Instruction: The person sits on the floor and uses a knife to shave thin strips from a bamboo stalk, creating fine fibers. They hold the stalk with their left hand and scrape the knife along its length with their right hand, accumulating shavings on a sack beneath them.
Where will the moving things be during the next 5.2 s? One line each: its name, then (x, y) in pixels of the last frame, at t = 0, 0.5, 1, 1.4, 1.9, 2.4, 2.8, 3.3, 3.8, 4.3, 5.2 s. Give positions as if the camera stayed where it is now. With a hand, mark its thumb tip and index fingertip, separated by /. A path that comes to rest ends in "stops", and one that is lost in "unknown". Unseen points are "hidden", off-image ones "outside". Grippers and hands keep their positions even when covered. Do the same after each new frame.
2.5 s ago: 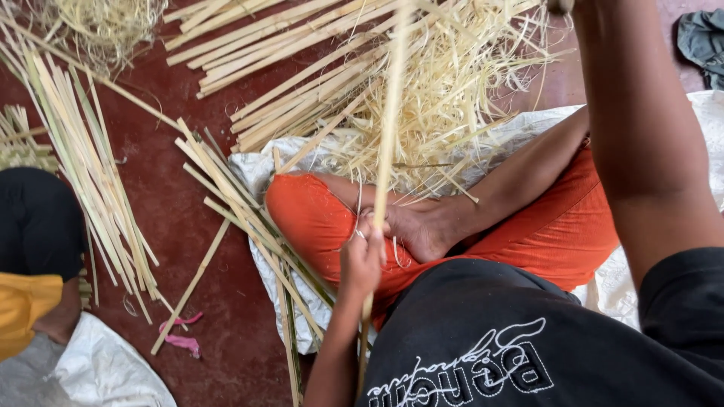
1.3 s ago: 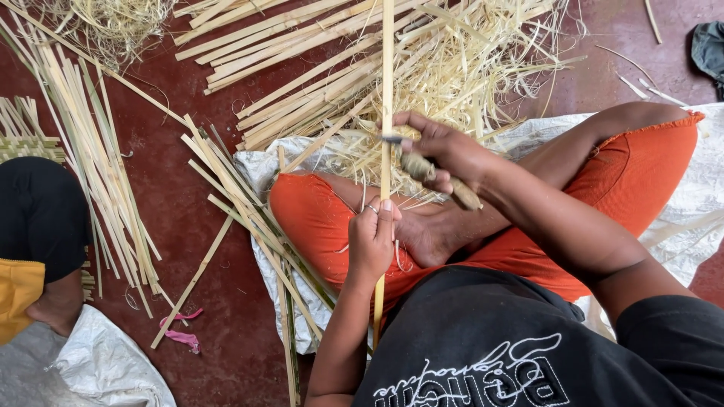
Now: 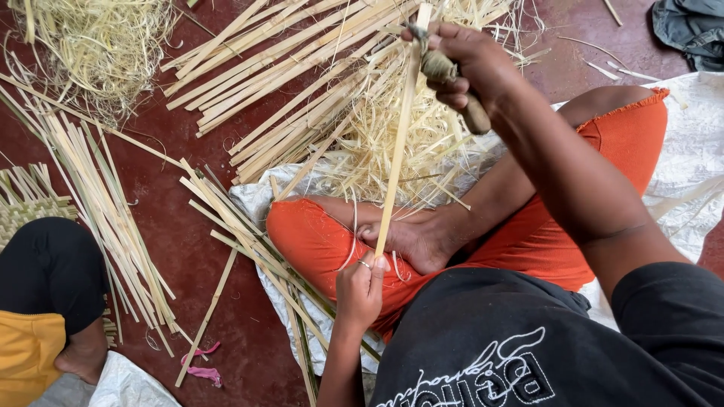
knife with twine-wrapped wooden handle: (445, 75) (447, 52) (417, 179) (406, 184) (401, 195) (411, 174) (405, 173) (402, 191) (405, 198) (404, 181) (403, 219)
long flat bamboo strip: (394, 181) (375, 193) (326, 124) (360, 125) (363, 132) (374, 144) (370, 145) (365, 144) (370, 149) (378, 168) (356, 164)
left hand: (381, 259)/(384, 272) (342, 251)/(345, 248) (376, 161)/(366, 157) (364, 183)/(373, 183) (371, 191)/(383, 208) (382, 211)/(392, 222) (381, 210)/(393, 223) (374, 208)/(385, 217) (379, 219)/(390, 228) (384, 225)/(391, 225) (361, 207)/(368, 211)
right hand: (432, 42)/(408, 41) (433, 124)/(387, 79) (404, 183)/(396, 176) (391, 161)/(370, 152) (378, 178)/(365, 176) (390, 155)/(377, 155) (389, 155)/(380, 151) (382, 174)/(373, 173) (381, 179)/(371, 180) (381, 160)/(371, 156) (383, 197)/(360, 185)

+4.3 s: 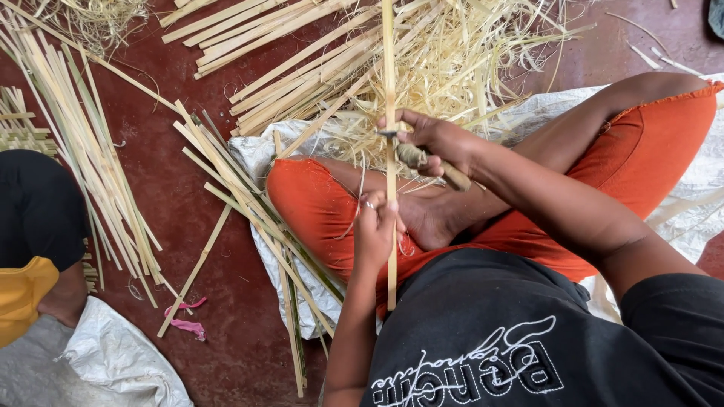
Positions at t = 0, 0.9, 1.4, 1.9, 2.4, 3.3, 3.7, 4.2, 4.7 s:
knife with twine-wrapped wooden handle: (421, 159) (418, 200) (420, 193) (414, 191) (405, 188) (411, 154) (416, 121) (410, 160) (402, 157)
long flat bamboo strip: (391, 141) (373, 135) (381, 144) (372, 147) (369, 144) (380, 147) (390, 145) (377, 148) (378, 151)
left hand: (391, 203)/(398, 204) (373, 182)/(379, 187) (381, 186)/(389, 197) (377, 185)/(384, 193) (377, 183)/(383, 188) (384, 194)/(392, 199) (392, 207)/(395, 213) (374, 147)/(381, 153) (379, 157)/(385, 159)
right hand: (400, 133)/(390, 127) (400, 174)/(376, 159) (402, 170)/(387, 157) (394, 163)/(380, 153) (388, 158)/(377, 160) (395, 129)/(385, 121) (399, 94)/(392, 95) (391, 132)/(383, 129) (385, 125)/(383, 137)

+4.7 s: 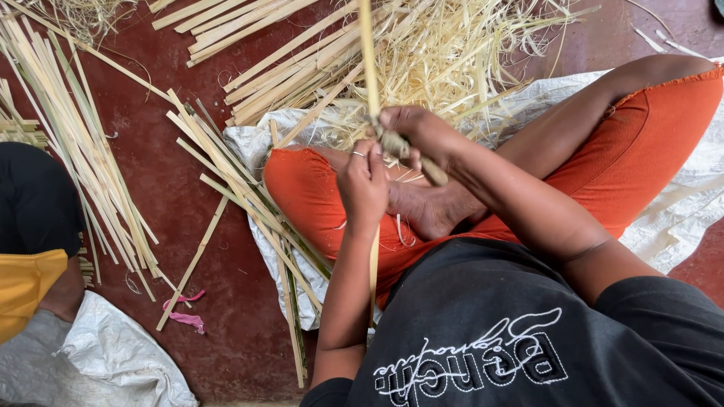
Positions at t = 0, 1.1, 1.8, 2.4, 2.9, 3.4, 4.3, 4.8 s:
knife with twine-wrapped wooden handle: (399, 147) (410, 132) (437, 64) (416, 153) (410, 148) (418, 141) (420, 78) (431, 72)
long flat bamboo strip: (376, 141) (383, 143) (404, 153) (378, 142) (379, 142) (378, 138) (385, 137) (390, 138)
left hand: (376, 148)/(383, 149) (381, 148)/(385, 153) (401, 160)/(402, 169) (370, 140)/(380, 146) (373, 146)/(378, 150) (383, 138)/(383, 142) (389, 158)/(389, 165) (390, 178)/(396, 186)
right hand: (382, 115)/(380, 127) (394, 101)/(385, 100) (426, 35)/(406, 38) (393, 122)/(388, 116) (389, 115)/(382, 114) (396, 115)/(381, 106) (397, 51)/(391, 47) (413, 40)/(395, 40)

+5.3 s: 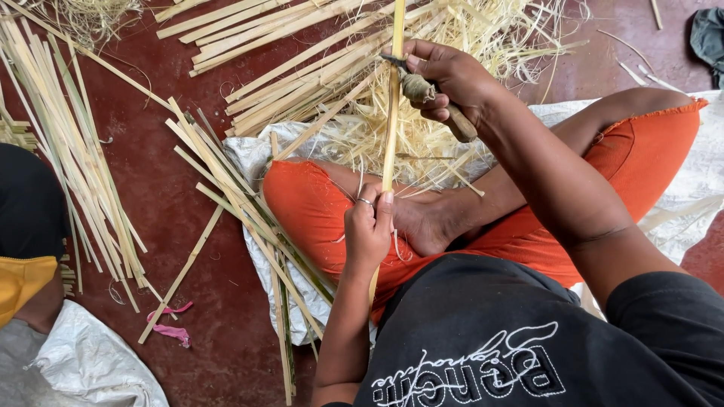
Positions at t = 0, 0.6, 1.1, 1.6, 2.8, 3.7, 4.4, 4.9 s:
knife with twine-wrapped wooden handle: (424, 93) (444, 106) (447, 78) outside (400, 163) hidden (435, 184) (405, 177)
long flat bamboo strip: (390, 153) (390, 148) (395, 152) (407, 165) (366, 162) (383, 175) (367, 123) (374, 136)
left hand: (388, 194)/(393, 196) (383, 196)/(388, 203) (388, 201)/(390, 205) (391, 214)/(391, 218) (368, 158)/(377, 164) (361, 215)/(364, 217) (380, 150)/(381, 146) (369, 172)/(378, 168)
right hand: (408, 68)/(391, 57) (423, 76)/(399, 68) (432, 46)/(419, 43) outside (378, 138)/(371, 139) unknown

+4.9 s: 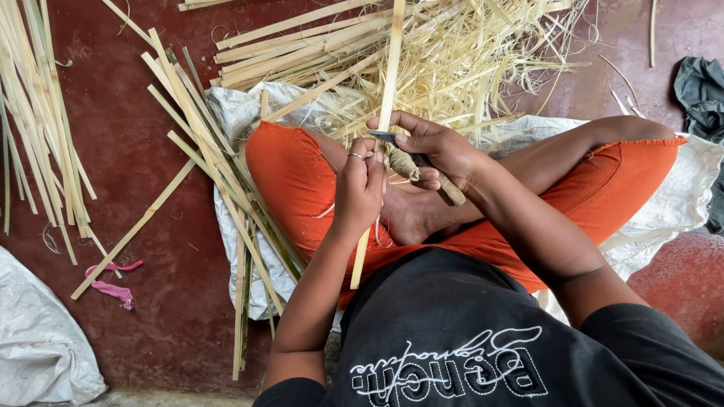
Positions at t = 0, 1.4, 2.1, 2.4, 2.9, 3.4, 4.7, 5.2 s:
knife with twine-wrapped wooden handle: (412, 166) (421, 138) (413, 123) (401, 123) (404, 124) (424, 140) (469, 61) (436, 101)
long flat bamboo strip: (385, 119) (390, 139) (385, 134) (381, 140) (381, 140) (392, 144) (410, 81) outside
left hand: (373, 155)/(382, 153) (379, 180)/(383, 175) (374, 198)/(379, 191) (372, 198)/(377, 192) (372, 203)/(377, 195) (390, 132)/(394, 144) outside (331, 49)/(332, 33)
right hand: (400, 137)/(382, 128) (412, 114)/(403, 104) (406, 98)/(395, 90) (399, 101)/(388, 93) (401, 95)/(389, 94) (412, 112)/(397, 110) (431, 40)/(404, 41) (418, 74)/(398, 52)

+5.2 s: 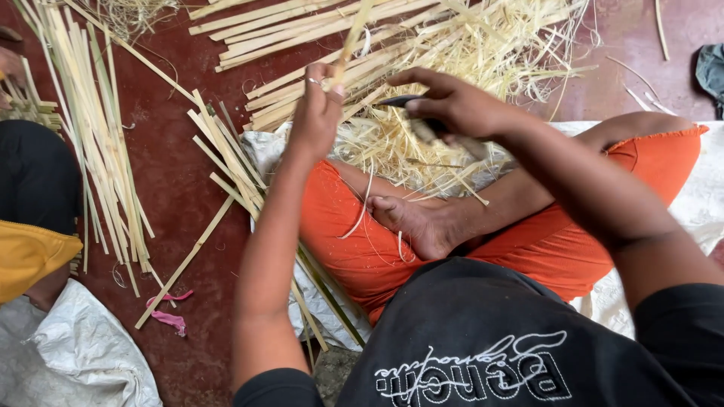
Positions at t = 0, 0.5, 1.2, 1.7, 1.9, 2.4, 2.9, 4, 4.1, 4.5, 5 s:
knife with twine-wrapped wooden handle: (432, 124) (407, 149) (412, 135) (412, 144) (407, 145) (414, 146) (418, 153) (419, 163) (417, 167) (415, 174) (425, 167)
long flat bamboo strip: (354, 34) (374, 117) (387, 143) (385, 145) (385, 146) (393, 143) (387, 149) (390, 151) (389, 152) (393, 152) (396, 152)
left hand: (335, 90)/(334, 77) (372, 139)/(378, 154) (384, 161)/(389, 167) (386, 145)/(388, 157) (386, 152)/(387, 165) (395, 150)/(396, 161) (389, 137)/(389, 145) (386, 146)/(390, 154) (385, 147)/(389, 157) (389, 153)/(394, 164) (391, 153)/(397, 149)
right hand: (411, 103)/(392, 85) (394, 125)/(380, 118) (397, 117)/(380, 118) (400, 118)/(389, 115) (395, 119)/(387, 124) (402, 118)/(397, 127) (403, 123)/(394, 120) (406, 135)/(400, 120) (405, 137)/(400, 127) (401, 141)/(397, 145) (410, 139)/(396, 125)

